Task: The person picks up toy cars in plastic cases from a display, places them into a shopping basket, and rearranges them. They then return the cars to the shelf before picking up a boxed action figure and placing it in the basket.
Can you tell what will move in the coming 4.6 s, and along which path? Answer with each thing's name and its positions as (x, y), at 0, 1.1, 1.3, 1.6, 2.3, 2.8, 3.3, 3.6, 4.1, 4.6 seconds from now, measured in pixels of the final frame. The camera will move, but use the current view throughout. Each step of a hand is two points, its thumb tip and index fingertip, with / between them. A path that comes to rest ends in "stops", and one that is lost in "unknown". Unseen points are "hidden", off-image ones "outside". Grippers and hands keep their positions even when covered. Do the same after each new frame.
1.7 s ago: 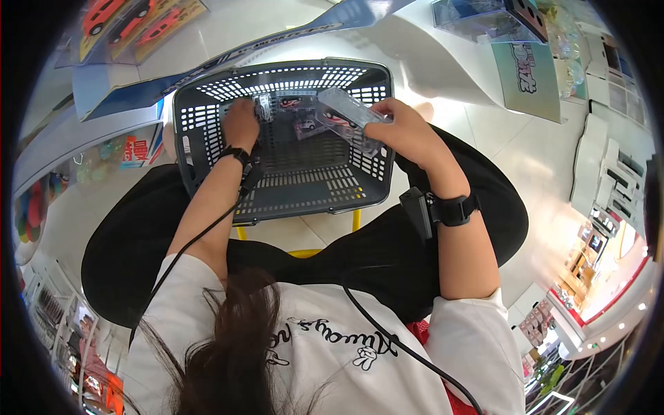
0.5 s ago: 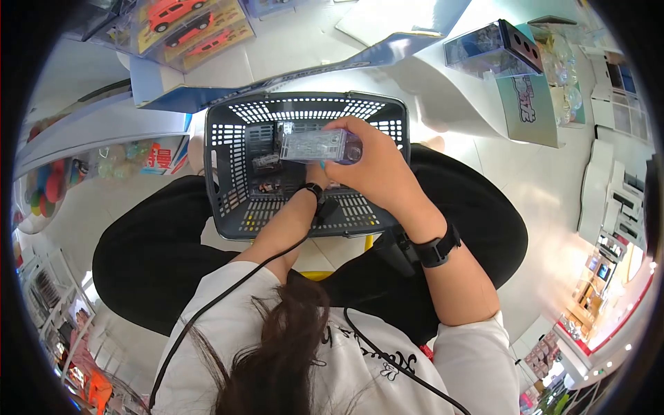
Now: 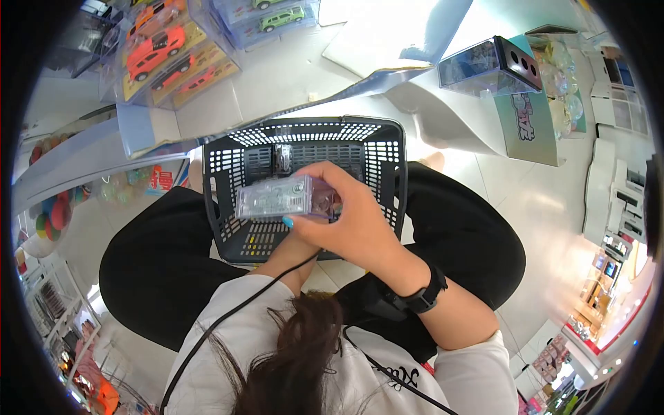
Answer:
red-and-white striped toy car in clear case: (287, 199) (364, 195) (357, 179) (361, 182) (336, 99) outside (274, 13) (268, 9) hidden hidden
red-and-white striped toy car in clear case: hidden (288, 199) (286, 185) (289, 204) (217, 178) (290, 29) (253, 56) (250, 58) hidden hidden
left hand: (337, 184)/(334, 171) (246, 177)/(294, 152) (256, 162)/(286, 124) (272, 192)/(288, 148) (225, 208)/(213, 92) (299, 254)/(298, 149) (329, 300)/(337, 203) (341, 293)/(349, 215) (260, 231)/(270, 207) (262, 196)/(261, 174)
right hand: (294, 221)/(301, 180) (421, 158)/(383, 153) (414, 136)/(382, 140) (407, 138)/(375, 143) (372, 169)/(380, 85) outside (287, 23)/outside (278, 19)/outside (305, 204)/(303, 190) (328, 203)/(331, 188)

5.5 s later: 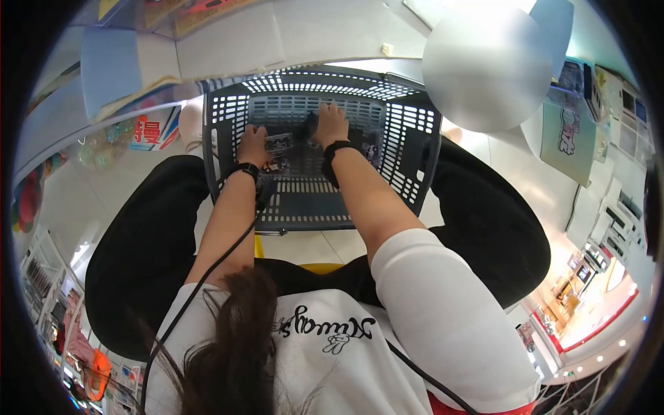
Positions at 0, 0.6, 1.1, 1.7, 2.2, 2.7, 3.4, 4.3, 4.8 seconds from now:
red-wheeled silver toy car in black-based case: (276, 143) (303, 178) hidden (584, 403) (515, 284) (408, 224) (398, 100) (247, 14) (195, 38)
yellow-wheeled silver toy car in black-based case: (310, 127) (350, 133) (542, 190) (554, 154) (538, 164) (473, 186) (525, 9) outside (179, 15)
left hand: (267, 156)/(263, 135) (294, 180)/(294, 138) unknown
right hand: (315, 129)/(321, 109) (307, 164)/(305, 156) (538, 309)/(590, 175) unknown

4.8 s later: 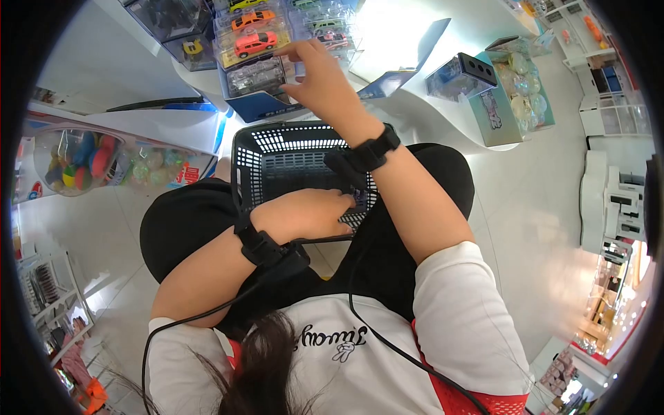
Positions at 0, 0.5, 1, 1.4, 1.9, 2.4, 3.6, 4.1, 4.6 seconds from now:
orange toy jeep in clear case: (301, 202) (301, 202) (301, 202) (289, 193) (298, 191) (299, 188) (371, 70) (305, 36) (249, 5)
purple-and-white toy jeep in clear case: (366, 189) (366, 189) (366, 189) (355, 174) (345, 178) (344, 154) (370, 32) (375, 13) (393, 8)
left hand: (347, 230)/(348, 206) (308, 213)/(309, 190) (279, 194)/(284, 182) (269, 211)/(277, 198) (281, 215)/(277, 202) (290, 197)/(287, 178) (330, 73)/(338, 71) (255, 42)/(286, 43) (205, 28)/(234, 21)
right hand: (285, 85)/(286, 56) (371, 177)/(360, 157) (356, 190)/(356, 180) (353, 190)/(366, 181) (342, 192)/(353, 183) (367, 162)/(326, 145) (401, 50)/(400, 33) (410, 47)/(396, 40) (398, 49)/(395, 27)

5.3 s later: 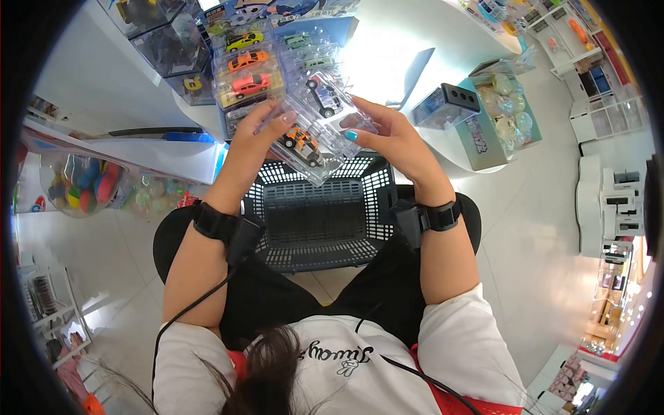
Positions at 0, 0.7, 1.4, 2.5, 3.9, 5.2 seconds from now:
orange toy jeep in clear case: (303, 148) (307, 143) (308, 118) (312, 121) stops
purple-and-white toy jeep in clear case: (332, 109) (337, 125) (305, 103) (311, 99) stops
blue cardboard toy car display box: (322, 78) (322, 78) (322, 78) (322, 78) (331, 88) (340, 88)
left hand: (288, 114)/(290, 105) (308, 157)/(298, 123) (201, 84)/(201, 74) (253, 124)/(249, 109) (231, 85)/(206, 63) (243, 90)/(200, 79)
right hand: (352, 137)/(347, 98) (361, 153)/(353, 116) (332, 106)/(318, 83) (335, 104)/(342, 81) (397, 102)/(413, 95) (404, 99)/(420, 85)

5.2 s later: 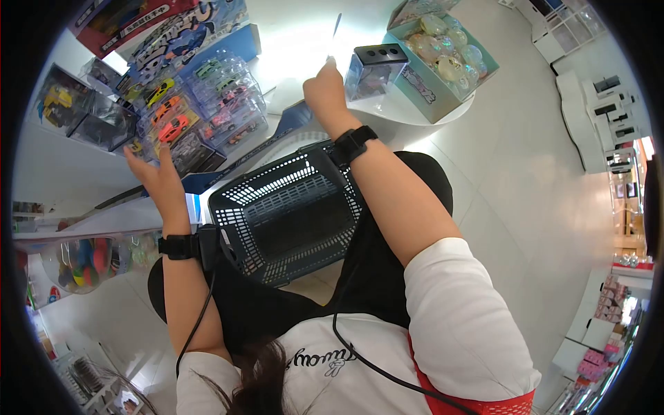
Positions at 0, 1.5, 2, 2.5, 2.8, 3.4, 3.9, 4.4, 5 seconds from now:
blue cardboard toy car display box: (249, 99) (263, 91) (258, 89) (256, 90) (257, 89) (264, 91) (269, 89) stops
left hand: (162, 142)/(129, 147) (285, 102)/(289, 107) (302, 97)/(301, 102) (280, 75)/(279, 74) (274, 94)/(275, 88) (273, 72)/(286, 73) (271, 68)/(282, 74) (272, 72)/(281, 74) (276, 85)/(277, 88)
right hand: (315, 81)/(331, 60) (322, 86)/(340, 46) (320, 86)/(336, 54) (308, 93)/(324, 63) (316, 87)/(328, 60) (338, 86)/(335, 89) (334, 88)/(332, 89) (329, 87)/(327, 89) (332, 87)/(325, 85)

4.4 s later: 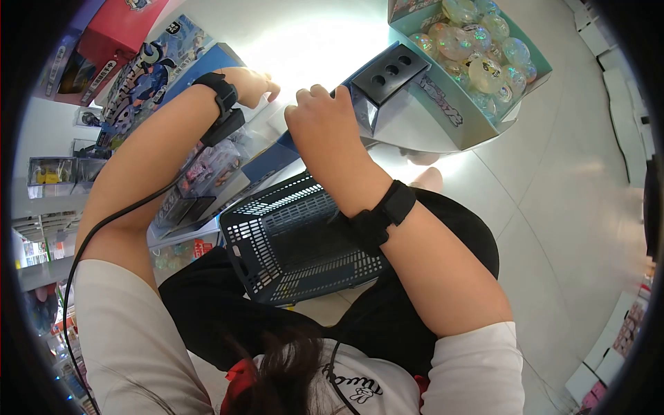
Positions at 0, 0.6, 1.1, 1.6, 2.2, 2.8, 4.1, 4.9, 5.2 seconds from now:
blue cardboard toy car display box: (244, 122) (241, 120) (242, 122) (239, 123) (241, 126) (237, 126) (229, 125) stops
left hand: (249, 98)/(264, 96) (258, 111)/(262, 113) (250, 129)/(252, 126) (247, 128)/(255, 122) (262, 122)/(258, 115) (249, 132)/(250, 130) (254, 147)/(260, 149) (255, 135)/(263, 137) (248, 96)/(265, 95)
right hand: (302, 125)/(299, 127) (302, 127)/(292, 127) (296, 127)/(293, 132) (292, 126)/(288, 133) (287, 134)/(283, 140) (282, 147)/(283, 157) (298, 138)/(295, 149) (280, 136)/(273, 143) (289, 126)/(283, 133)

